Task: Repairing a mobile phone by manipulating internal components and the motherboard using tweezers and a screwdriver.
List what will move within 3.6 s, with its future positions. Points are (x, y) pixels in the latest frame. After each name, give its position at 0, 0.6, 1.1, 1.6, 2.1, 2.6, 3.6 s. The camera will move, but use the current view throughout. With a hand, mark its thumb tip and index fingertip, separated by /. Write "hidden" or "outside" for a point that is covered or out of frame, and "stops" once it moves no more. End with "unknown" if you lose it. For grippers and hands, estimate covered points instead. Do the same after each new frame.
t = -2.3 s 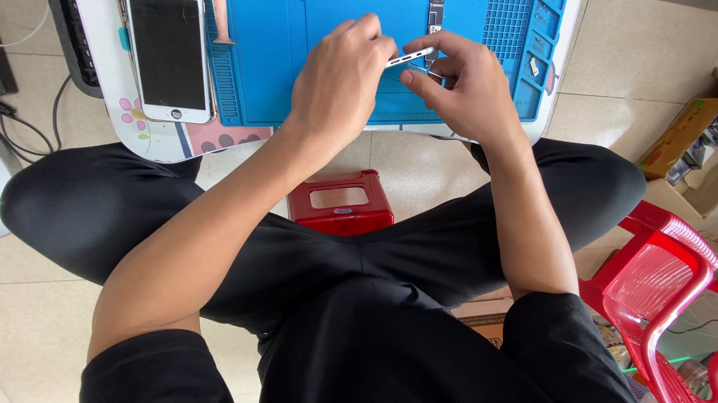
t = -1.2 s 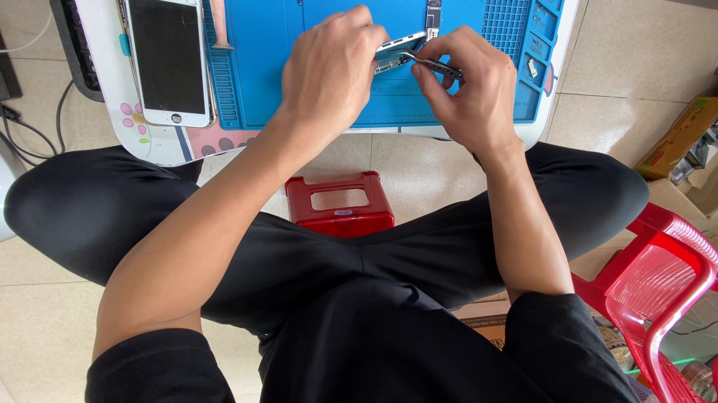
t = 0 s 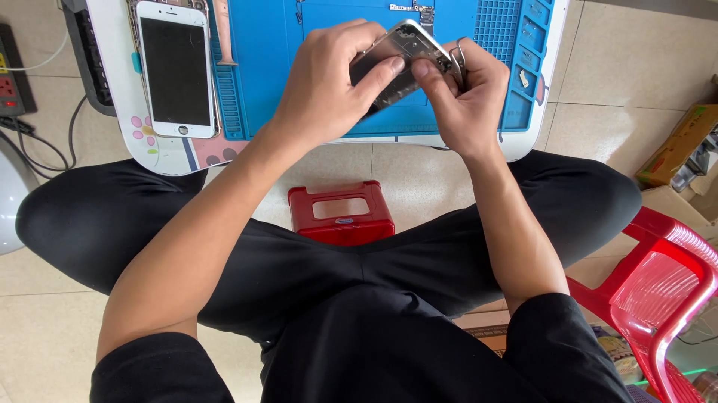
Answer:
silver phone back housing: (398, 67) (375, 94) (381, 88) (382, 87) (355, 77) (355, 95) (348, 74)
curved metal tweezers: (459, 65) (429, 49) (439, 59) (434, 64) (418, 61) (411, 33) (472, 26)
left hand: (399, 59)/(394, 64) (383, 67)/(390, 68) (390, 78)/(393, 66) (375, 52)/(378, 70) (318, 69)/(311, 32) (359, 130)/(346, 52) (344, 116)/(334, 47)
right hand: (420, 61)/(433, 82) (404, 49)/(405, 56) (412, 55)/(422, 65) (410, 54)/(418, 60) (394, 64)/(392, 68) (392, 40)/(398, 48) (461, 23)/(458, 15)

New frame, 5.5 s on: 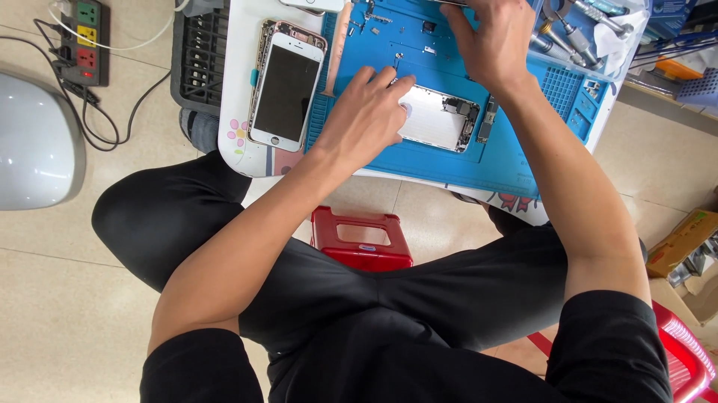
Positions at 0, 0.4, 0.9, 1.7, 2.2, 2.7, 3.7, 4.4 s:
curved metal tweezers: (453, 3) (483, 14) hidden hidden (491, 90) (496, 121) (500, 139) (450, 143)
left hand: (398, 135)/(394, 115) (409, 109)/(403, 101) (381, 114)/(391, 113) (400, 133)/(386, 120) (426, 95)/(425, 61) (465, 117)/(470, 103) (467, 138)/(470, 128) (402, 132)/(404, 125)
right hand: (448, 3)/(453, 3) (467, 10)/(474, 7) (450, 7)/(457, 4) (459, 14)/(463, 11) (488, 86)/(482, 82) (507, 124)/(495, 115) (516, 140)/(512, 142) (458, 142)/(457, 141)

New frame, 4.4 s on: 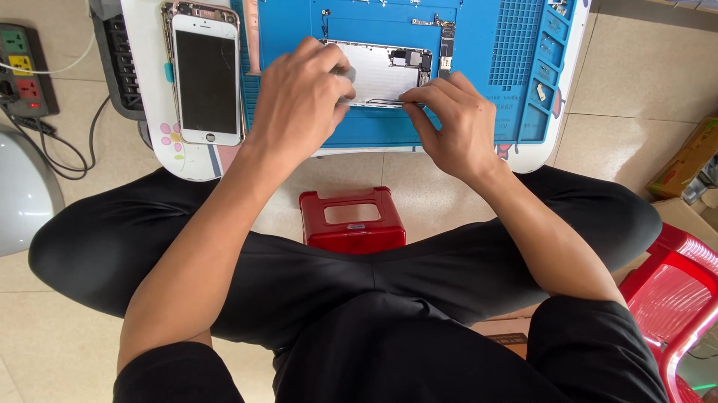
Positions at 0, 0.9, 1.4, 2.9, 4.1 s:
silver phone back housing: (377, 75) (377, 76) (377, 77) (385, 87) (383, 69)
curved metal tweezers: (398, 103) (400, 104) (399, 103) (411, 104) (426, 87)
left hand: (347, 101)/(348, 93) (352, 105)/(343, 65) (351, 105)/(336, 84) (348, 98)/(362, 61) (340, 80)/(350, 50)
right hand: (406, 100)/(406, 99) (406, 104)/(405, 101) (406, 102)/(405, 99) (406, 101)/(405, 101) (435, 87)/(430, 81)

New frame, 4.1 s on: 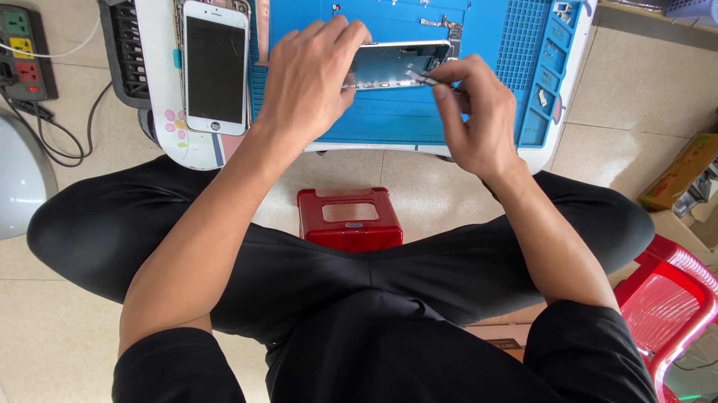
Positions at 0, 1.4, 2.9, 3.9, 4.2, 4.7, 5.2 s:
curved metal tweezers: (433, 83) (400, 97) (401, 90) (526, 74) (511, 21) outside outside
left hand: (347, 74)/(359, 43) (356, 57)/(377, 44) (352, 58)/(376, 44) (350, 52)/(375, 38) (347, 54)/(375, 39) (362, 56)/(369, 58) (355, 53)/(364, 66)
right hand: (442, 83)/(437, 78) (405, 97)/(396, 86) (404, 93)/(396, 84) (536, 64)/(526, 61) outside outside outside

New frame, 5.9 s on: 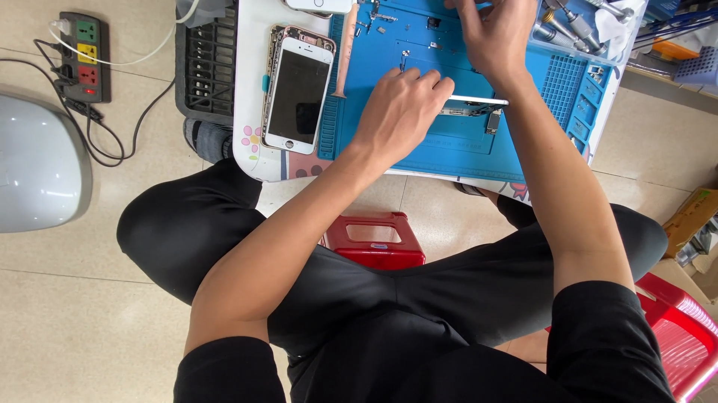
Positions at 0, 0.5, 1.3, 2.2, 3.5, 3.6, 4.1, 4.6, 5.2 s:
silver phone back housing: (460, 104) (464, 104) (473, 107) (474, 110) (468, 109) stops
curved metal tweezers: hidden hidden (547, 97) (554, 101) (516, 134) (516, 135) (511, 140) (513, 140) (528, 110)
left hand: (425, 88)/(436, 96) (430, 95)/(438, 98) (473, 97)/(474, 80) (473, 100)/(471, 100) stops

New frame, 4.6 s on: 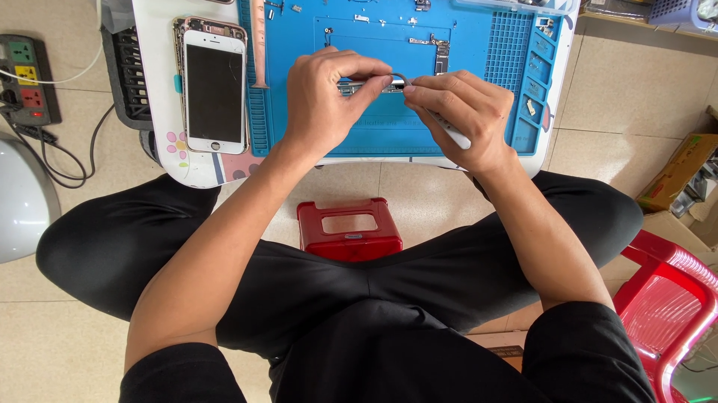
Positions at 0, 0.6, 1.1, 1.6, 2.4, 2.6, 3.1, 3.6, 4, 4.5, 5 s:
curved metal tweezers: (435, 114) (450, 79) (467, 112) (430, 111) (432, 100) (429, 100) (413, 101) stops
left hand: (392, 76)/(390, 75) (392, 75)/(389, 73) (377, 84)/(368, 64) (357, 65)/(384, 43) (363, 93)/(354, 95) (364, 92)/(352, 95) (355, 80)/(343, 104) (356, 79)/(346, 102) stops
right hand: (407, 98)/(406, 96) (420, 77)/(417, 72) (438, 106)/(433, 101) (404, 106)/(398, 106) (409, 97)/(404, 94) (405, 98)/(400, 95) (391, 95)/(386, 94) stops

